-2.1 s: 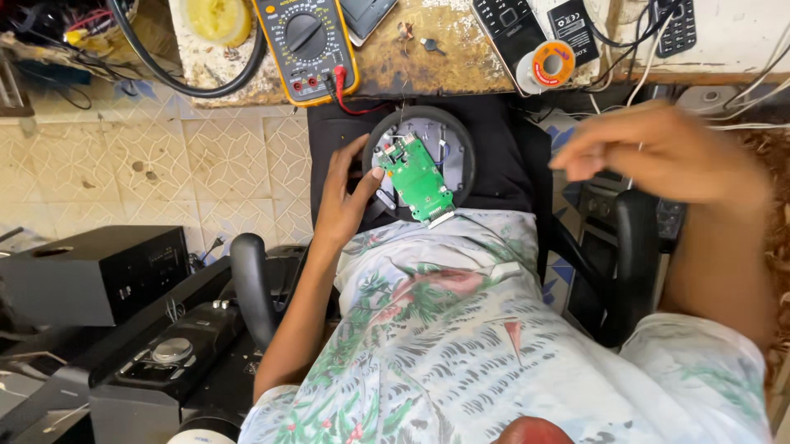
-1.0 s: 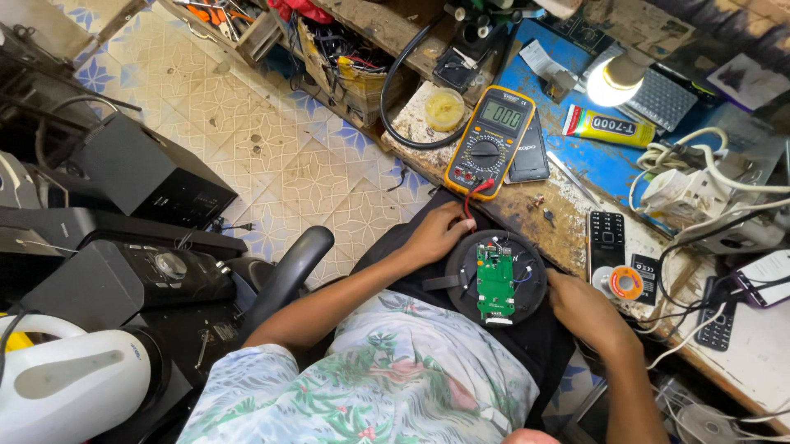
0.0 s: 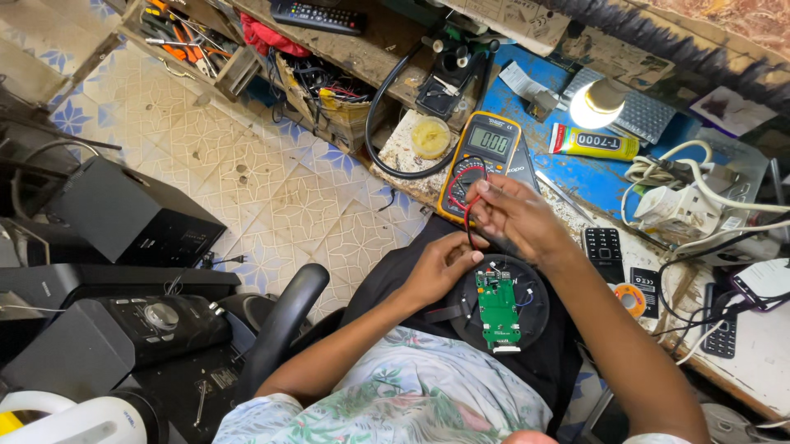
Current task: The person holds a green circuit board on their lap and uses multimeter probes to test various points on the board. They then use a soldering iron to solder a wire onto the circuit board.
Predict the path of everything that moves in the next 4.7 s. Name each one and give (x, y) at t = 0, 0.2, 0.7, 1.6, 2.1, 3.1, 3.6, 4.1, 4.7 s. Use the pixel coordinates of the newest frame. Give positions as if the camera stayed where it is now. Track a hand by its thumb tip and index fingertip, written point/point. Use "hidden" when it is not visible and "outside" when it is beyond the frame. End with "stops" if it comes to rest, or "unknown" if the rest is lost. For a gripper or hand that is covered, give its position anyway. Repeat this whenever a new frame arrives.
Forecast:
red multimeter probe: hidden hidden hidden (418, 233) (464, 299) (560, 335) (559, 226) (483, 196) (497, 173)
black multimeter probe: hidden hidden hidden (402, 254) (444, 315) (470, 319) (418, 200) (419, 187) (433, 201)
left hand: (481, 256)/(485, 243) (445, 207)/(460, 213) (487, 238)/(478, 255) (421, 247)/(436, 227) (473, 305)/(484, 282) (514, 309)/(500, 284) (431, 194)/(448, 189) (445, 184)/(442, 174) (453, 204)/(440, 199)
right hand: (481, 186)/(465, 198) (464, 210)/(449, 205) (459, 205)/(441, 192) (421, 326)/(395, 315) (481, 298)/(484, 288) (550, 308)/(560, 321) (545, 207)/(538, 198) (486, 192)/(498, 196) (478, 178)/(486, 199)

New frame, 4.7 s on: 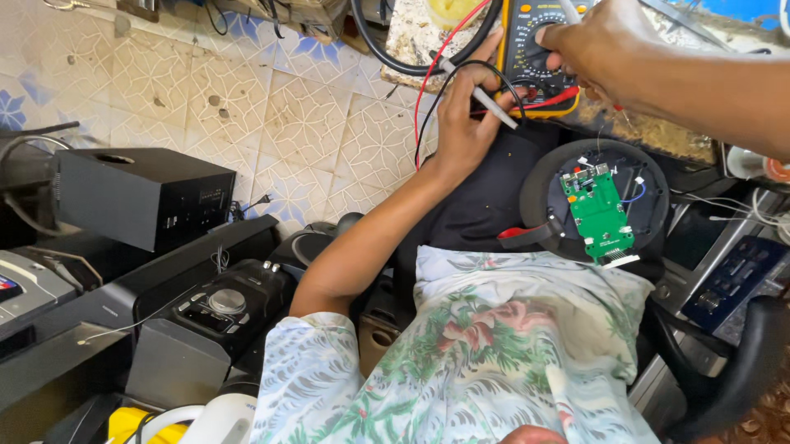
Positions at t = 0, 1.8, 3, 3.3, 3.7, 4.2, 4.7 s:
red multimeter probe: (570, 12) outside (663, 277) (666, 273) (728, 187) (696, 201) (692, 200)
black multimeter probe: (484, 96) (487, 176) (567, 221) (568, 213) (570, 198) (558, 190) (569, 178)
left hand: (514, 92)/(493, 90) (481, 174)/(512, 153) (601, 224)/(609, 225) (600, 216)/(610, 218) (590, 205)/(599, 177) (594, 181)/(598, 167) (604, 164)/(603, 156)
right hand: (537, 30)/(558, 63) outside (634, 268)/(641, 266) (634, 264)/(641, 263) (704, 184)/(733, 175) (664, 193)/(661, 185) (652, 190)/(649, 179)

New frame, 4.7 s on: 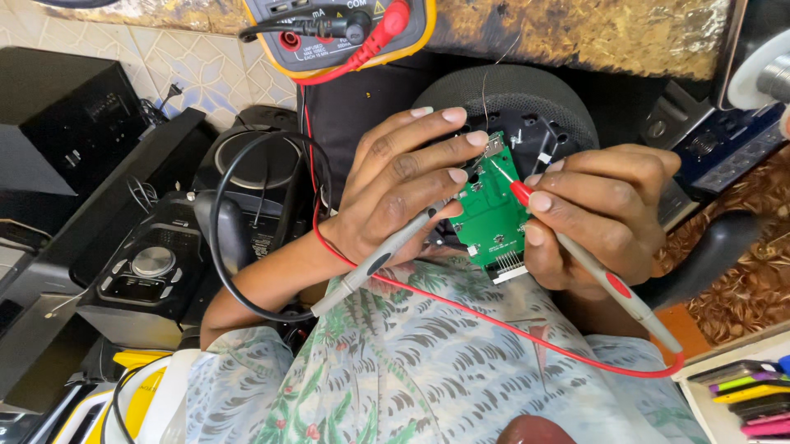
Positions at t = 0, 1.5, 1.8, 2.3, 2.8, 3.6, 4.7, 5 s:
red multimeter probe: (588, 257) (575, 256) (575, 257) (574, 258) (575, 258) (567, 258) (557, 266) (548, 274)
right hand: (537, 226)/(539, 202) (529, 221)/(521, 197) (530, 219)/(522, 194) (529, 220)/(521, 196) (529, 222)/(521, 197) (522, 224)/(511, 197) (515, 226)/(502, 206) (511, 244)/(501, 211)

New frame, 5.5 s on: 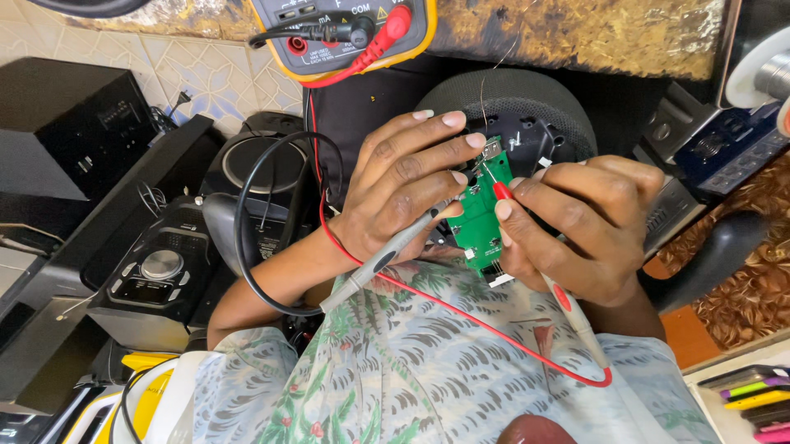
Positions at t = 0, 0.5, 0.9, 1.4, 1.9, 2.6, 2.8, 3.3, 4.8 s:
red multimeter probe: (548, 271) (556, 271) (555, 271) (555, 272) (557, 271) (558, 270) (559, 270) (566, 267) (568, 266)
right hand: (513, 248)/(504, 213) (520, 243)/(512, 210) (518, 237)/(510, 209) (519, 240)/(512, 210) (521, 236)/(511, 209) (520, 232)/(511, 207) (521, 234)/(511, 207) (530, 230)/(520, 205) (530, 229)/(517, 203)

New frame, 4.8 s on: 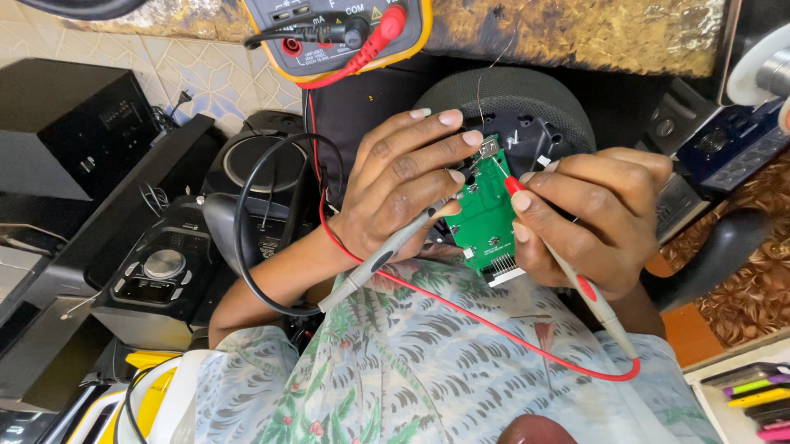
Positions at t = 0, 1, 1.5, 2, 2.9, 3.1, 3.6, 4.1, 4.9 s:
red multimeter probe: (565, 265) (569, 270) (547, 273) (544, 273) (532, 276) stops
black multimeter probe: (393, 249) (393, 249) (393, 250) (394, 250) (392, 250) (379, 253) (350, 244) (350, 246) (355, 251)
green circuit board: (485, 210) (485, 210) (480, 210) (479, 210) (475, 212) (475, 213) (471, 213) stops
left hand: (449, 209)/(459, 182) (449, 210)/(460, 183) (449, 209)/(459, 184) (449, 210)/(459, 183) (446, 212)/(458, 183) (439, 223)/(442, 189) (400, 225)/(414, 201) stops
right hand: (527, 228)/(515, 203) (528, 234)/(515, 208) (512, 238)/(502, 211) (509, 234)/(499, 207) (498, 246)/(490, 206) (501, 236)/(492, 207) stops

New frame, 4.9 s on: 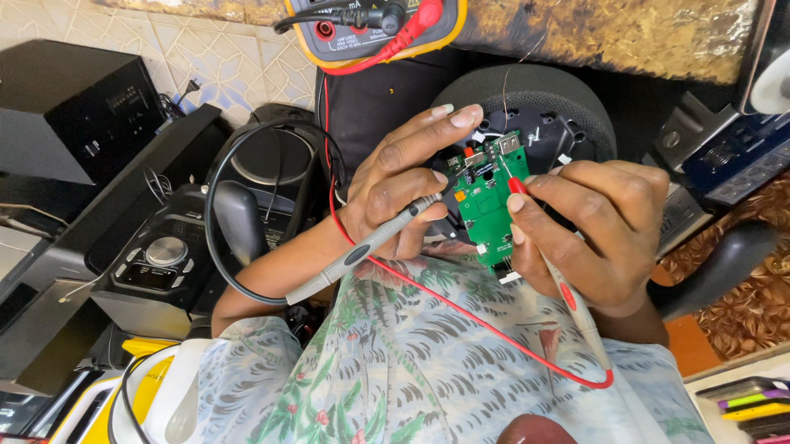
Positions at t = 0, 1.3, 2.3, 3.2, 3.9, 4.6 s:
red multimeter probe: (554, 271) (566, 273) (569, 274) (586, 288) (600, 259) (605, 267)
black multimeter probe: (377, 239) (379, 241) (380, 244) (354, 236) (370, 257) (353, 254)
left hand: (428, 210)/(438, 186) (427, 211)/(440, 187) (430, 213)/(440, 190) (409, 225)/(426, 204) (426, 248)/(437, 210) (402, 241)/(413, 219)
right hand: (524, 227)/(513, 200) (534, 228)/(525, 198) (536, 230)/(525, 199) (547, 260)/(550, 226) (559, 228)/(562, 195) (561, 240)/(560, 204)

